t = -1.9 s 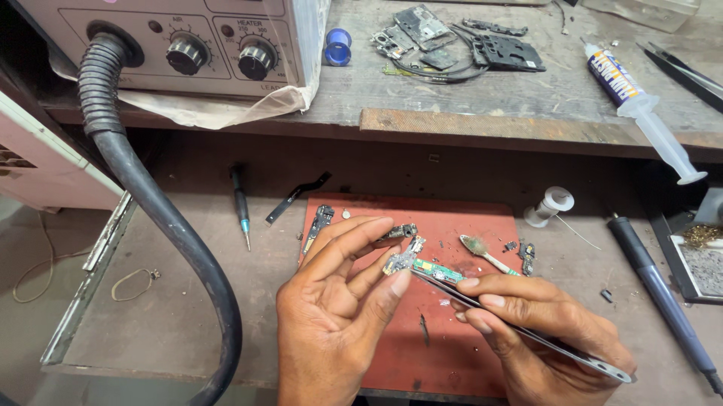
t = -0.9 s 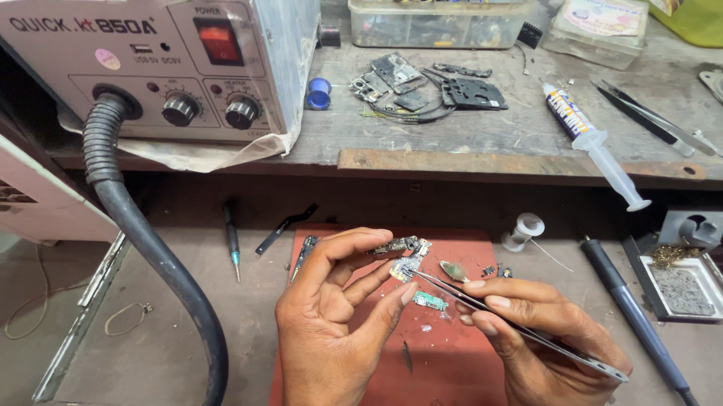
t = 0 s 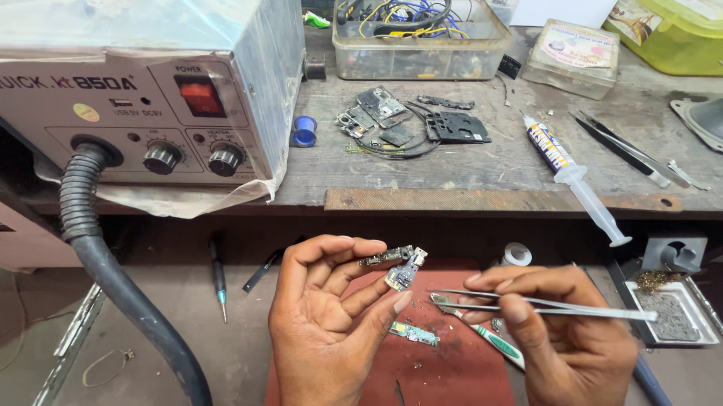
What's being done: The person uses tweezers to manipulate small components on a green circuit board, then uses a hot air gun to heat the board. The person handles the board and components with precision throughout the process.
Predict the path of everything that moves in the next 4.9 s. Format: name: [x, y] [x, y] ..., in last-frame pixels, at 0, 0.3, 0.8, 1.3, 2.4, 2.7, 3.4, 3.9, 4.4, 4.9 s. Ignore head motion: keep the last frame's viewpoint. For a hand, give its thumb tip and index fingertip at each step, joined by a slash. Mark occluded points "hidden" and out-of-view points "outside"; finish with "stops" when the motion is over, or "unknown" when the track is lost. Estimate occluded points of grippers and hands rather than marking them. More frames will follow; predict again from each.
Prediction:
steel tweezers: [542, 306] [547, 253] [496, 232] [494, 215] [499, 203] stops
small circuit board with gold contacts: [406, 270] [407, 257] [409, 245] [404, 237] [410, 219] [412, 218] [408, 219] [413, 218] [419, 214] [421, 213]
small dark circuit board: [385, 257] [389, 244] [405, 226] [400, 221] [399, 207] [400, 204] [374, 237] [385, 232] [393, 229] [396, 230]
left hand: [404, 298]/[351, 240] [406, 281]/[379, 235] [406, 266]/[395, 228] [402, 262]/[388, 225] [415, 243]/[401, 213] [421, 238]/[403, 209] [393, 247]/[404, 218] [389, 249]/[410, 214] [401, 240]/[418, 207] [402, 246]/[420, 211]
right hand: [509, 295]/[507, 289] [526, 243]/[501, 267] [459, 223]/[469, 183] [449, 212]/[449, 181] [454, 206]/[449, 188] [454, 203]/[449, 185] [452, 203]/[447, 183] [452, 206]/[445, 187] [452, 207]/[446, 183] [447, 198]/[448, 180]

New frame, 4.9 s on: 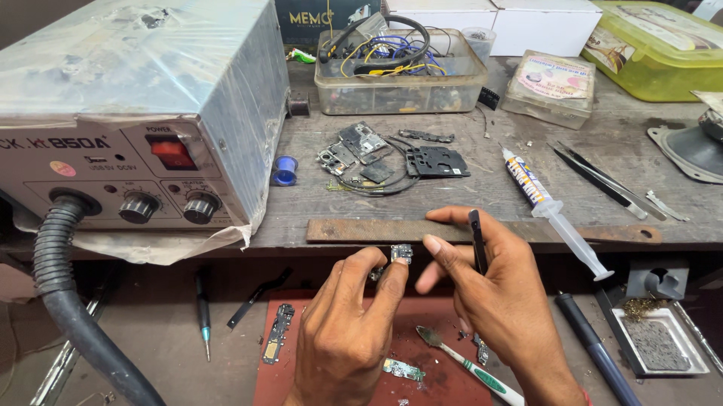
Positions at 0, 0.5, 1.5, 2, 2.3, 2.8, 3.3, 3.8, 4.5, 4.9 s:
steel tweezers: [479, 244] [480, 244] [479, 243] [488, 258] [478, 265] [468, 294] [477, 254] [478, 245] stops
small dark circuit board: [375, 272] [373, 261] [359, 251] [370, 262] [386, 265] [380, 265] [364, 262] [367, 265] [366, 258] [367, 258]
left hand: [383, 288]/[397, 253] [387, 284]/[360, 248] [335, 270]/[324, 244] [342, 276]/[322, 246] [355, 282]/[346, 257] [367, 287]/[369, 266] [357, 289]/[358, 274] [356, 295]/[360, 279] [354, 276]/[357, 266] [356, 277]/[359, 264]
right hand: [427, 237]/[429, 217] [425, 238]/[426, 215] [426, 236]/[426, 217] [425, 254]/[413, 241] [415, 267]/[403, 264] [400, 286]/[393, 259] [431, 244]/[423, 211] [435, 243]/[423, 217] stops

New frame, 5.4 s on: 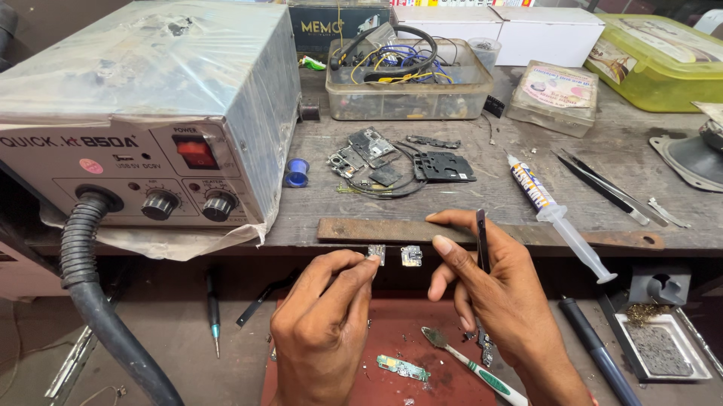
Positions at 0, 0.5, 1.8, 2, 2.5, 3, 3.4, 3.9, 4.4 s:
left hand: [369, 272]/[369, 255] [361, 270]/[359, 249] [389, 282]/[391, 256] [388, 284]/[392, 258] [390, 286]/[395, 256] [387, 286]/[396, 257] [387, 277]/[380, 257] [368, 278]/[369, 258] [357, 285]/[354, 269]

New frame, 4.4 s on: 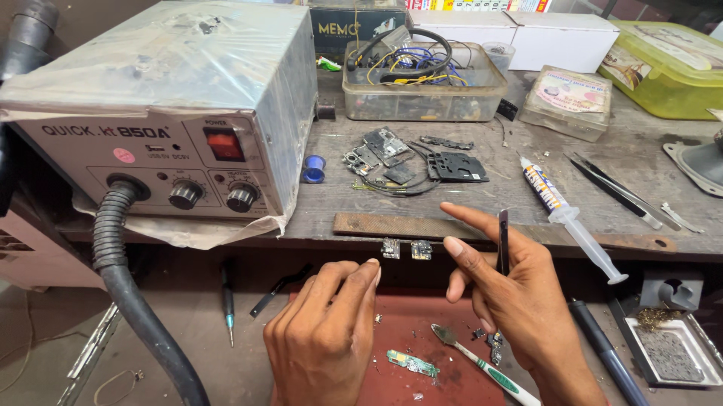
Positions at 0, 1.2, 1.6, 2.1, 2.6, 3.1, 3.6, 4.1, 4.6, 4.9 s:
steel tweezers: [503, 244] [389, 334] [342, 296] [328, 253] [236, 149] [240, 144] [240, 155] stops
left hand: [371, 279]/[369, 264] [285, 364]/[318, 329] [233, 335]/[239, 321] [130, 306]/[148, 288] [49, 271]/[12, 240] outside [1, 208]/outside outside outside outside
right hand: [451, 241]/[446, 212] [347, 286]/[352, 342] [290, 271]/[271, 313] [231, 233]/[224, 224] [170, 191]/[155, 94] [183, 161]/[190, 105] [202, 153]/[194, 93] [204, 145]/[194, 85] [207, 149]/[199, 86] [209, 155]/[201, 94]

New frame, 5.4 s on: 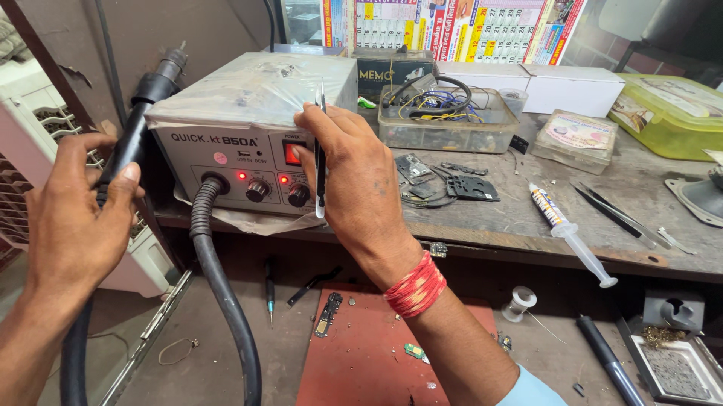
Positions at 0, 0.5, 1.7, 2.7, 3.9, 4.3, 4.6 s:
steel tweezers: [320, 151] [321, 152] [361, 163] [395, 213] [447, 236] [450, 239] [462, 231]
black hot air gun: [138, 122] [134, 96] [195, 93] [324, 196] [388, 196] [396, 200] [388, 183]
left hand: [134, 171]/[109, 143] [122, 151]/[101, 122] [153, 147]/[129, 98] [264, 212]/[279, 173] [398, 197]/[402, 172] [383, 163]/[386, 151] [383, 133]/[390, 142]
right hand: [300, 151]/[303, 109] [302, 149]/[304, 110] [324, 144]/[337, 125] [367, 206]/[360, 163] [413, 221]/[412, 175] [406, 229]/[419, 180] [409, 223]/[435, 171]

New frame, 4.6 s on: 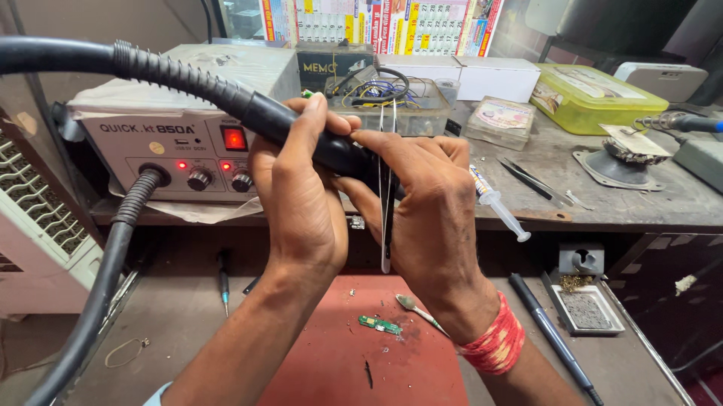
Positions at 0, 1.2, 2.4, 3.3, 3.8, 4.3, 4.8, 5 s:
steel tweezers: [386, 187] [513, 247] [483, 241] [458, 218] [472, 208] [470, 205] [454, 209] [448, 210]
black hot air gun: [316, 144] [300, 119] [299, 116] [293, 117] [290, 108] [297, 101] stops
left hand: [312, 104]/[319, 113] [289, 56]/[284, 71] [275, 32]/[292, 58] [276, 40]/[288, 62] [274, 31]/[289, 55] [283, 22]/[295, 50] [291, 23]/[291, 49] [290, 33]/[286, 47]
right hand: [342, 184]/[359, 136] [472, 208]/[462, 184] [442, 226]/[444, 222] [418, 210]/[431, 198] [433, 201]/[444, 195] [439, 203]/[439, 196] [429, 212]/[443, 200] [426, 216]/[435, 203]

